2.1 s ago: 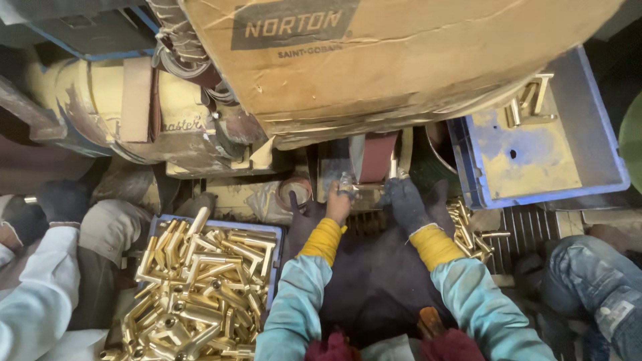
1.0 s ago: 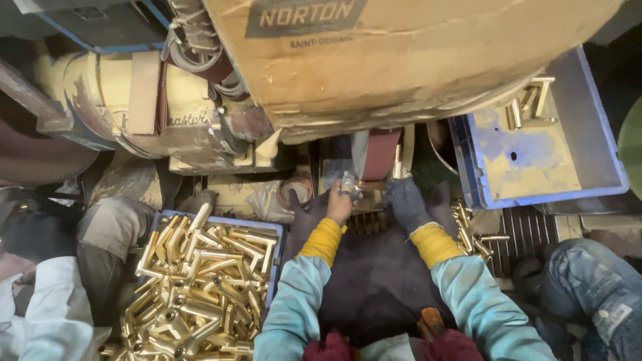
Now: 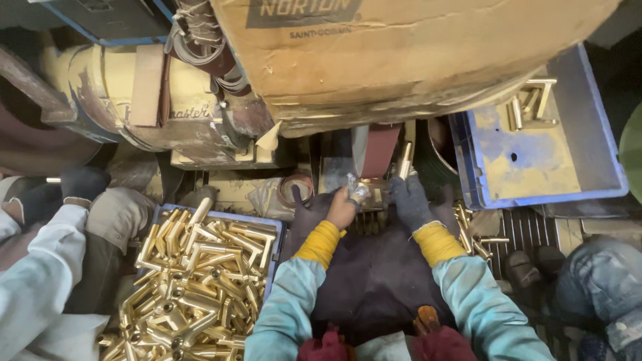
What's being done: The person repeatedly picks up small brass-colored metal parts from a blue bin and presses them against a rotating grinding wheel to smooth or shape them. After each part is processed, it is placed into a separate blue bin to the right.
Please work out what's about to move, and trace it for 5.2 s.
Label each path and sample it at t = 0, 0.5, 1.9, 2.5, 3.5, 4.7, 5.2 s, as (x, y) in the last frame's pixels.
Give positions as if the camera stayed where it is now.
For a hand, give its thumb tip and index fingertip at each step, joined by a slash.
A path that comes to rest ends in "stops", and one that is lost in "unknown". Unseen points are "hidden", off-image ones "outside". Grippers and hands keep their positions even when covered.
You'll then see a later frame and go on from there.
L-shaped brass handle: (391, 180) (392, 182) (330, 225) (139, 252) hidden hidden hidden
L-shaped brass handle: hidden hidden hidden hidden hidden (397, 235) (372, 211)
left hand: (369, 187)/(370, 183) (373, 179)/(375, 175) (297, 232)/(288, 218) (171, 255)/(153, 250) (318, 209)/(310, 197) (378, 220)/(377, 202) (362, 188)/(368, 179)
right hand: (397, 181)/(396, 182) (397, 176)/(397, 181) (378, 226)/(373, 207) (380, 222)/(374, 209) unknown

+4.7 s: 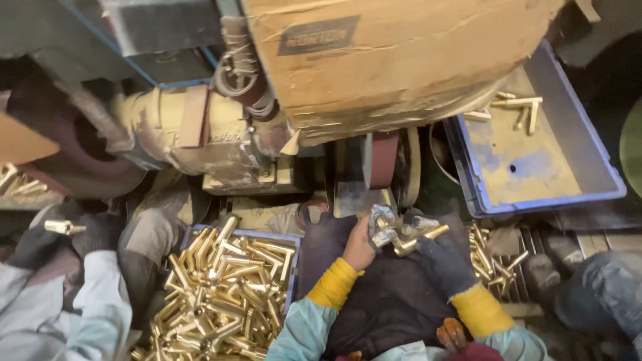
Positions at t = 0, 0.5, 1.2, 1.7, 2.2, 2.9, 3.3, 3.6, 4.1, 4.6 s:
L-shaped brass handle: (406, 244) (383, 226) (383, 218) (377, 203) (399, 236) (389, 198) (379, 201) (369, 203) (385, 199) (399, 213)
left hand: (388, 232)/(386, 215) (373, 206)/(377, 198) (376, 190)/(383, 191) (370, 180)/(377, 185) (378, 234)/(380, 217) (379, 196)/(381, 195) (363, 198)/(365, 197) (355, 203)/(357, 203) (370, 195)/(373, 199) (378, 212)/(380, 202)
right hand: (415, 246)/(412, 235) (410, 219)/(406, 210) (378, 230)/(389, 215) (375, 213)/(377, 202) (406, 231)/(402, 221) (392, 204)/(389, 190) (380, 209)/(384, 198) (371, 212)/(374, 202) (380, 205)/(386, 189) (402, 217)/(407, 202)

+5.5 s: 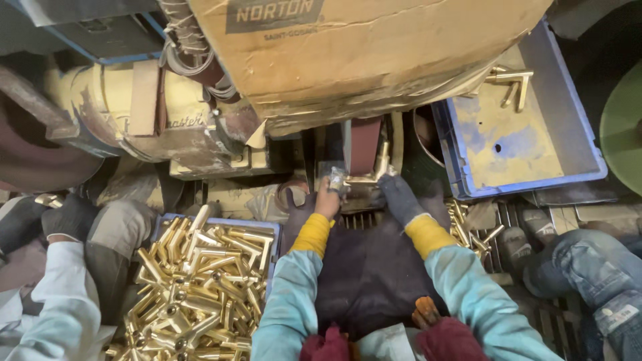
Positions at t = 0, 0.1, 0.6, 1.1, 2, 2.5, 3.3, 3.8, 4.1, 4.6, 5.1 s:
L-shaped brass handle: (371, 178) (370, 178) (361, 184) (373, 179) (368, 181) (361, 184) (359, 184) (362, 182) (360, 184) (356, 182) (378, 196)
left hand: (338, 176)/(342, 168) (340, 174)/(345, 168) (334, 184)/(330, 169) (344, 179)/(341, 169) (340, 177)/(340, 167) (335, 181)/(336, 172) (332, 177)/(336, 175) (335, 186)/(332, 183) (331, 185)/(333, 181) (335, 175)/(337, 164) (350, 207)/(353, 193)
right hand: (381, 175)/(377, 179) (379, 170)/(376, 169) (374, 173)/(367, 173) (385, 177)/(381, 181) (382, 173)/(377, 180) (373, 180)/(370, 168) (374, 176)/(369, 180) (375, 176)/(370, 179) (375, 175)/(370, 184) (369, 179)/(369, 167) (387, 205)/(387, 192)

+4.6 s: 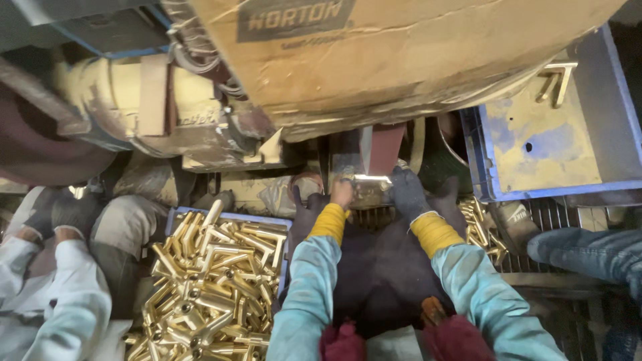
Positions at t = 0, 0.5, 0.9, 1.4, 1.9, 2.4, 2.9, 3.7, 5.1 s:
L-shaped brass handle: (373, 178) (396, 195) (388, 181) (380, 180) (392, 186) (393, 177) (402, 180) (381, 206) hidden
left hand: (352, 171)/(354, 159) (367, 207)/(371, 192) (360, 190)/(360, 178) (350, 195)/(353, 175) (371, 202)/(371, 184) (376, 177)/(379, 176) (383, 179)/(386, 179) (357, 201)/(353, 187) (334, 221)/(329, 209)
right hand: (387, 176)/(388, 164) (405, 205)/(406, 191) (402, 183)/(397, 185) (393, 174)/(388, 177) (402, 188)/(402, 183) (405, 168)/(398, 173) (410, 174)/(406, 178) (385, 211)/(383, 191) (495, 126)/(499, 115)

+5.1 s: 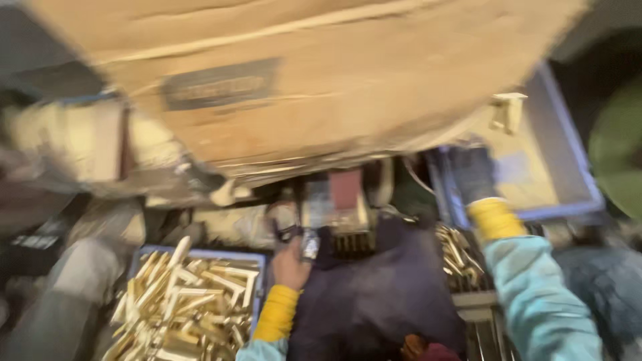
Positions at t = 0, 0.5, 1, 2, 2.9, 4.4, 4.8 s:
L-shaped brass handle: hidden hidden hidden (352, 247) (356, 235) (356, 209) (345, 211)
left hand: (307, 253)/(302, 241) (315, 236)/(309, 229) (314, 232)/(309, 221) (338, 221)/(336, 204) (344, 211)/(353, 208) (342, 210)/(346, 211) (331, 212)/(335, 211)

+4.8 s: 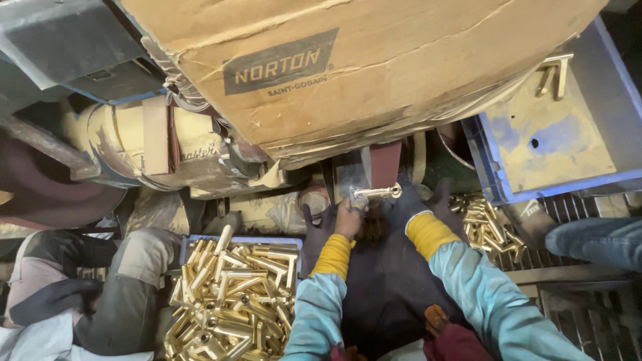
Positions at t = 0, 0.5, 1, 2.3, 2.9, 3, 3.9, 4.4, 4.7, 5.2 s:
left hand: (365, 193)/(369, 191) (360, 194)/(362, 190) (380, 183)/(384, 184) (362, 180)/(364, 175) (361, 182)/(361, 174) (364, 181)/(365, 173) (363, 189)/(357, 173) (360, 190)/(364, 184) (355, 186)/(359, 180) (352, 193)/(352, 184)
right hand: (383, 199)/(385, 183) (374, 199)/(380, 181) (393, 193)/(401, 175) (407, 179)/(402, 185) (401, 178)/(396, 183) (406, 177)/(400, 182) (405, 182)/(400, 187) (408, 189)/(404, 193) (398, 185)/(394, 185) (395, 184)/(392, 186)

